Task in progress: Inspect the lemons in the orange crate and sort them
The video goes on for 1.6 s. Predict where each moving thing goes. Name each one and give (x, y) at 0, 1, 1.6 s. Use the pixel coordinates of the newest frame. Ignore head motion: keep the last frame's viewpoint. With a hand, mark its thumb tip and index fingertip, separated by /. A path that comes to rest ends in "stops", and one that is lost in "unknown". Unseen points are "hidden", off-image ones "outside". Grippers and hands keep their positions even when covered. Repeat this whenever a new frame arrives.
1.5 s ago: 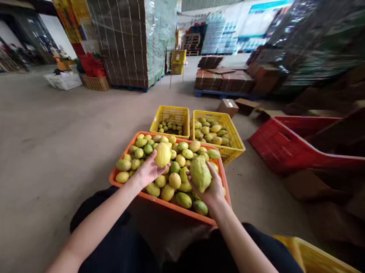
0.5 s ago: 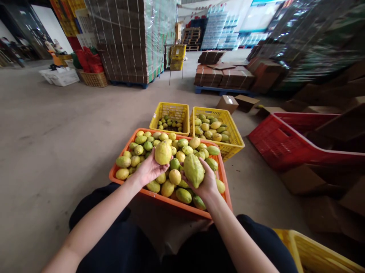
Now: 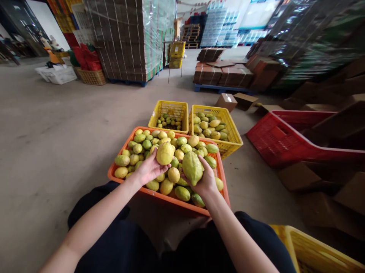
large bumpy green lemon: (192, 168) (186, 158) (183, 160)
left hand: (160, 148)/(168, 148) (165, 158)/(157, 144) (162, 148)/(163, 143)
right hand: (195, 156)/(188, 156) (177, 163)/(194, 152) (184, 162)/(190, 155)

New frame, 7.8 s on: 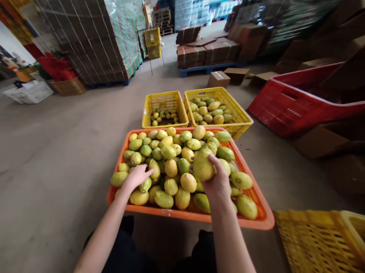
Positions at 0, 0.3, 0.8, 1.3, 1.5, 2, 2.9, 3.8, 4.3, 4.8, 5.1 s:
large oblong yellow lemon: (204, 165) (191, 163) (189, 161) (191, 160) (194, 162) (200, 163) (188, 161) (176, 160) (172, 159) (174, 164) (176, 162)
small light green lemon: (145, 184) (147, 185) (150, 161) (150, 162) (150, 162) (152, 168) (158, 180) stops
small ribbed yellow lemon: (171, 187) (171, 187) (171, 187) (171, 187) (171, 187) (171, 187) (155, 164) (153, 159) (152, 164) (152, 164) (157, 161)
left hand: (154, 167)/(149, 172) (159, 169)/(153, 166) (146, 154)/(152, 153) (147, 153)/(154, 152) (156, 159)/(156, 156) (161, 172)/(164, 169) (151, 160)/(157, 156) (160, 164)/(153, 149) (152, 158)/(155, 155) (147, 151)/(153, 152) (150, 152)/(159, 155)
right hand: (207, 151)/(204, 154) (189, 152)/(191, 156) (190, 149)/(185, 151) (193, 146)/(190, 151) (197, 147)/(194, 153) (205, 151)/(198, 153) (192, 148)/(187, 150) (175, 160)/(177, 149) (169, 160)/(177, 148) (176, 150)/(175, 151) (178, 148)/(177, 154)

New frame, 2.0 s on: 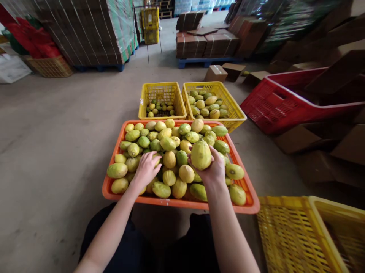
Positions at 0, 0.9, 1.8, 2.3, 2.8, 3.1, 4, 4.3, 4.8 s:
large oblong yellow lemon: (201, 155) (189, 153) (179, 152) (176, 151) (176, 155) (177, 153) (175, 147) (175, 148) (179, 150)
small light green lemon: (152, 159) (157, 171) stops
small ribbed yellow lemon: (169, 177) (155, 156) (155, 150) (155, 155) (154, 155) (158, 153) (153, 149) (154, 150) (155, 153)
left hand: (161, 163)/(164, 160) (152, 151)/(158, 148) (163, 156)/(155, 140) (156, 149)/(157, 146) (149, 142)/(155, 143) (151, 143)/(160, 147) (162, 155)/(147, 145) (158, 154)/(149, 143) (147, 146)/(150, 144)
right hand: (207, 143)/(199, 145) (195, 140)/(189, 142) (179, 152)/(181, 141) (174, 152)/(182, 140) (180, 142)/(178, 142) (181, 140)/(179, 145) (167, 154)/(178, 141) (168, 154)/(178, 141) (180, 148)/(183, 142)

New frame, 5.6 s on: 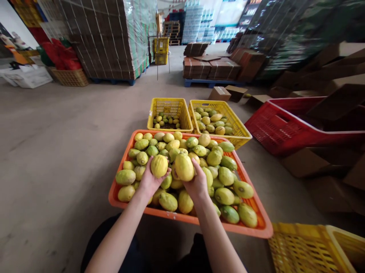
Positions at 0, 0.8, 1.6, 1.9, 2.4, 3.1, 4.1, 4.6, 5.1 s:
large oblong yellow lemon: (184, 167) (181, 170) (182, 166) (180, 165) (188, 160) (188, 169) (224, 167) (212, 178) hidden
left hand: (153, 157)/(163, 154) (151, 159)/(158, 153) (148, 160)/(159, 159) (150, 159)/(156, 157) (165, 163)/(150, 154) (152, 159)/(161, 156) (171, 120)/(167, 119) (108, 169)/(108, 163) (80, 185)/(86, 184)
right hand: (189, 156)/(184, 157) (187, 155)/(184, 157) (188, 154)/(179, 158) (184, 154)/(180, 157) (179, 165)/(196, 154) (193, 156)/(184, 155) (229, 161)/(224, 153) (212, 168)/(207, 165) (233, 113)/(228, 117)

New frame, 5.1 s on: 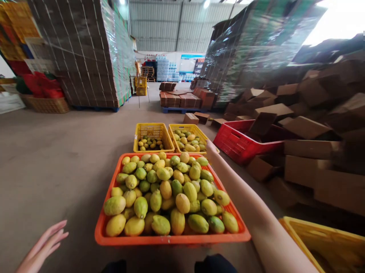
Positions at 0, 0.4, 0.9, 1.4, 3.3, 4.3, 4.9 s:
yellow-green lemon: (163, 174) (163, 174) (161, 171) (199, 174) (167, 192) (164, 183) (153, 182)
large green lemon with a pale patch: (115, 206) (115, 206) (115, 206) (114, 204) (150, 194) (145, 192) (149, 196)
left hand: (57, 224)/(62, 223) (97, 207)/(95, 206) (89, 216)/(89, 215) (119, 211)/(117, 197) (144, 179)/(151, 184) (139, 178)/(151, 181) (137, 176)/(152, 173)
right hand: (199, 135)/(197, 138) (187, 167)/(191, 164) (155, 178)/(158, 169) (196, 167)/(195, 163) (165, 183)/(163, 183) (158, 185)/(164, 173) (139, 208)/(149, 184)

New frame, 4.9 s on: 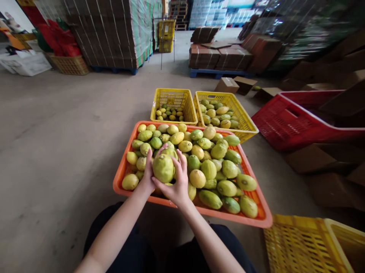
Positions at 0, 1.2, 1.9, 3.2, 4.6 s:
yellow-green lemon: (170, 155) (154, 158) (163, 156) (161, 158) (150, 160)
large green lemon with a pale patch: (164, 168) (181, 161) (184, 161) (188, 165) (186, 169)
left hand: (152, 146)/(169, 145) (143, 144)/(156, 145) (155, 148)/(163, 146) (155, 149)/(162, 147) (143, 151)/(154, 149)
right hand: (153, 177)/(165, 156) (170, 164)/(184, 152) (181, 156)/(180, 155) (194, 154)/(190, 154) (191, 155)/(185, 156)

